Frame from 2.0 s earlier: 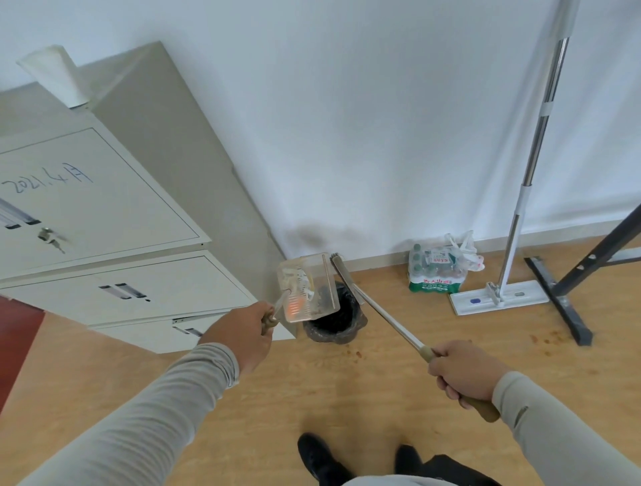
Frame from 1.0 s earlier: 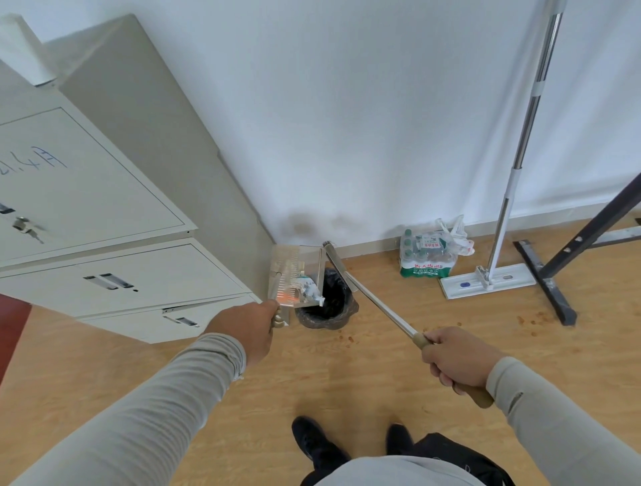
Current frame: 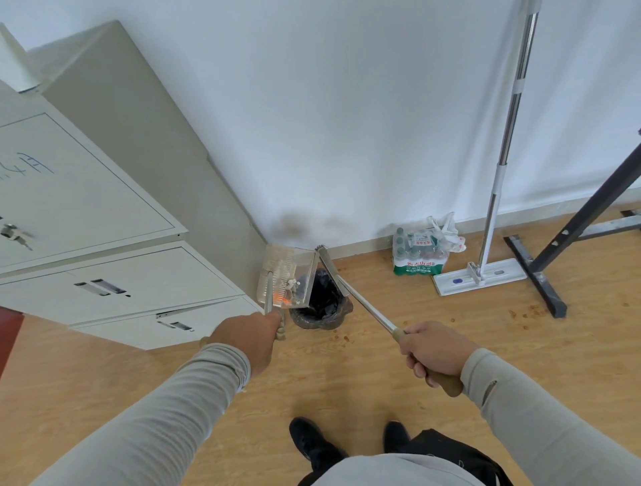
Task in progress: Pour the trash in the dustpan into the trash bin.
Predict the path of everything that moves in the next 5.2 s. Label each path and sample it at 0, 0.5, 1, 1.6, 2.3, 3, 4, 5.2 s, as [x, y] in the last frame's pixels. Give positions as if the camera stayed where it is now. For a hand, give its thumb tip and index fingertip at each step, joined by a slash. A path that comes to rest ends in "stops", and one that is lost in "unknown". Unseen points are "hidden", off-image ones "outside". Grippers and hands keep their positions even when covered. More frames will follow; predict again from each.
clear long-handled dustpan: [286, 277] [290, 280] [292, 277] [293, 276] [295, 278] [294, 281] [304, 267] [304, 271]
left hand: [263, 330]/[273, 316] [265, 336]/[275, 321] [266, 338]/[278, 320] [264, 340]/[280, 320] [266, 338]/[280, 320] [262, 341]/[280, 321] [273, 351]/[291, 333] [275, 344]/[294, 324]
right hand: [405, 350]/[401, 351] [405, 349]/[402, 349] [404, 351]/[400, 351] [402, 356]/[399, 354] [400, 357]/[391, 360] [400, 361]/[397, 363] [394, 358]/[388, 359] [391, 354]/[385, 355]

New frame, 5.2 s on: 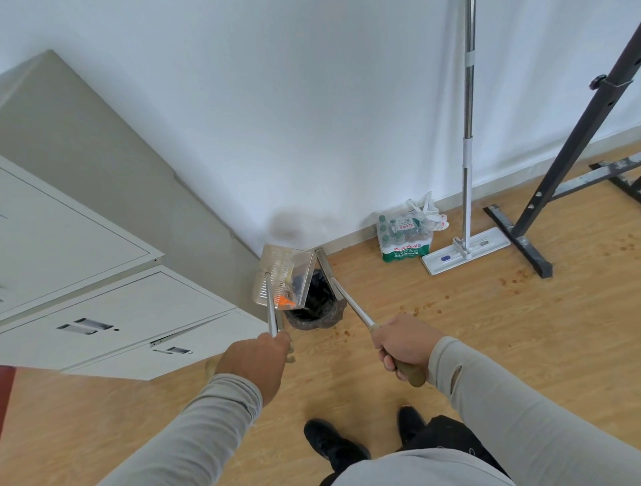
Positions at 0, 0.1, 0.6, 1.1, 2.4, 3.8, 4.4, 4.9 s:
clear long-handled dustpan: [283, 277] [284, 274] [284, 273] [282, 274] [282, 273] [260, 306] [284, 294] [272, 311]
broom with metal pole and tan grip: [359, 310] [359, 309] [359, 309] [358, 309] [358, 314] [337, 376] [351, 375] [344, 389]
white and orange trash scraps: [283, 300] [285, 297] [285, 298] [284, 299] [318, 312] stops
left hand: [264, 355]/[281, 332] [264, 357]/[282, 333] [265, 356]/[282, 332] [264, 355]/[281, 332] [261, 360]/[278, 337] [243, 431]/[251, 414] [233, 478]/[251, 433] [245, 446]/[265, 413]
right hand: [380, 345]/[374, 346] [381, 345]/[373, 345] [380, 345]/[373, 345] [379, 344]/[373, 345] [379, 347]/[373, 347] [358, 415]/[352, 417] [370, 415]/[363, 414] [365, 425]/[356, 423]

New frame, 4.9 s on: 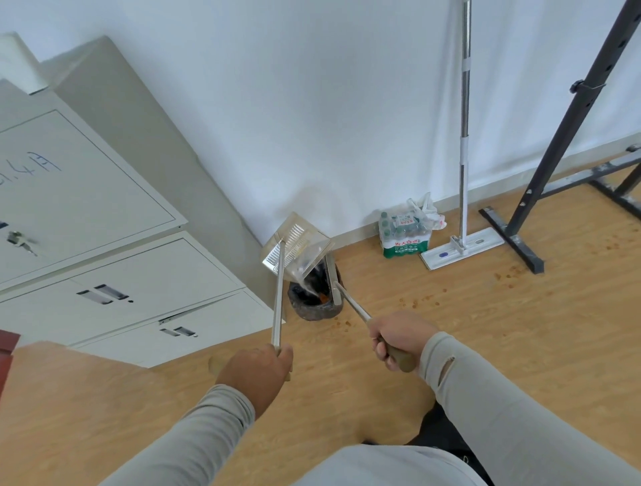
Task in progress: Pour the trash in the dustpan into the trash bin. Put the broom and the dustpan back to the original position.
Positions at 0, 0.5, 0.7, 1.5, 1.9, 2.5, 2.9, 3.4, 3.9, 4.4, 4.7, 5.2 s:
clear long-handled dustpan: [295, 248] [294, 251] [292, 253] [288, 254] [286, 251] [277, 252] [277, 251] [275, 238] [269, 244] [282, 247] [318, 250] [379, 238]
broom with metal pole and tan grip: [359, 309] [360, 312] [356, 310] [354, 311] [352, 307] [345, 304] [344, 303] [340, 302] [342, 292] [365, 255] [385, 234] [429, 211]
left hand: [269, 360]/[286, 336] [261, 365]/[277, 343] [263, 367]/[278, 346] [246, 408]/[264, 375] [247, 355]/[271, 328] [240, 349]/[264, 321] [241, 342]/[260, 315] [208, 383]/[242, 344] [238, 314]/[244, 290] [189, 261]/[187, 255] [239, 258]/[237, 252] [327, 243]/[328, 243]
right hand: [377, 337]/[369, 336] [379, 343]/[374, 341] [376, 341]/[369, 340] [370, 340]/[365, 338] [372, 338]/[368, 336] [365, 335]/[361, 333] [364, 331]/[358, 331] [359, 330]/[354, 328] [362, 321]/[358, 320] [397, 280]/[388, 278] [418, 252]/[413, 247] [451, 223]/[447, 222]

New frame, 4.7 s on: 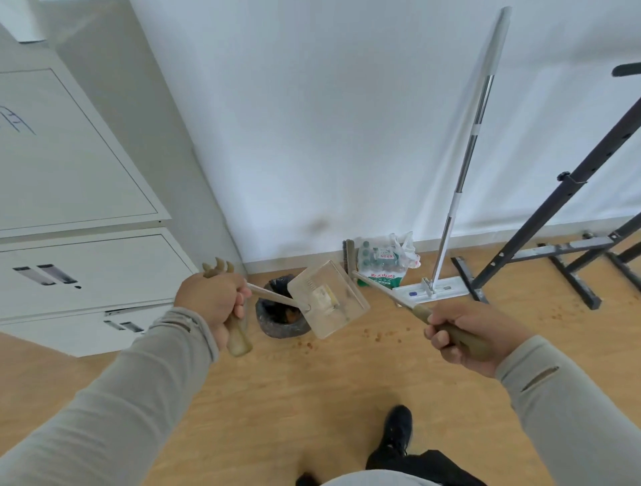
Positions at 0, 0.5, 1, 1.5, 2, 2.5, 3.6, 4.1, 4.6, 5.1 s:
clear long-handled dustpan: [325, 299] [380, 289] [388, 282] [359, 258] [355, 258] [360, 254] [362, 252] [359, 251] [356, 248] [346, 246]
broom with metal pole and tan grip: [396, 296] [434, 274] [430, 237] [398, 212] [380, 213] [395, 215] [393, 204] [383, 206] [375, 201] [368, 189]
left hand: [239, 291]/[238, 284] [327, 283]/[328, 283] [352, 280]/[356, 278] [350, 268]/[357, 269] [362, 257]/[352, 268] [372, 265]/[368, 264] [371, 255]/[367, 262] [370, 252]/[363, 260] [371, 247]/[359, 246] [369, 236]/[361, 237]
right hand: [428, 324]/[422, 316] [454, 292]/[449, 290] [443, 208]/[431, 230] [406, 195]/[405, 199] [384, 200]/[385, 206] [401, 204]/[400, 207] [401, 194]/[400, 196] [388, 196]/[387, 198] [378, 190]/[385, 198] [374, 176]/[379, 185]

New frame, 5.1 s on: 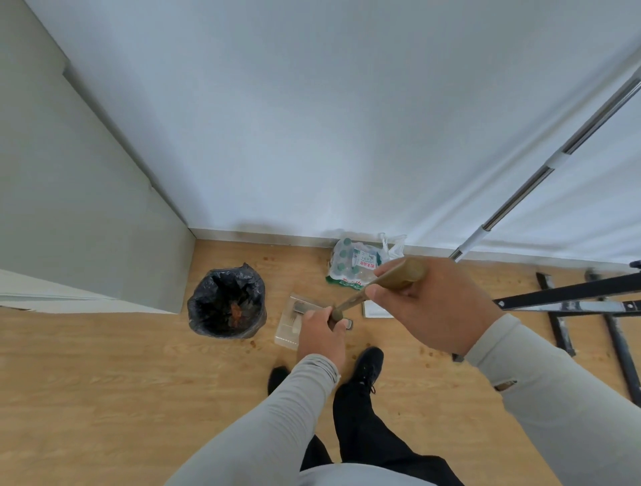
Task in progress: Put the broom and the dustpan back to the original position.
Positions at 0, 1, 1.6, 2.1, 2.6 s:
broom with metal pole and tan grip: [354, 300] [354, 295] [360, 285] [356, 290] [363, 295]
left hand: [342, 317]/[331, 306] [340, 316]/[327, 292] [348, 314]/[350, 288] [347, 311]/[348, 295] [346, 315]/[345, 295]
right hand: [373, 281]/[377, 290] [366, 275]/[375, 283] [368, 257]/[387, 278] [358, 274]/[377, 286] [370, 265]/[382, 284]

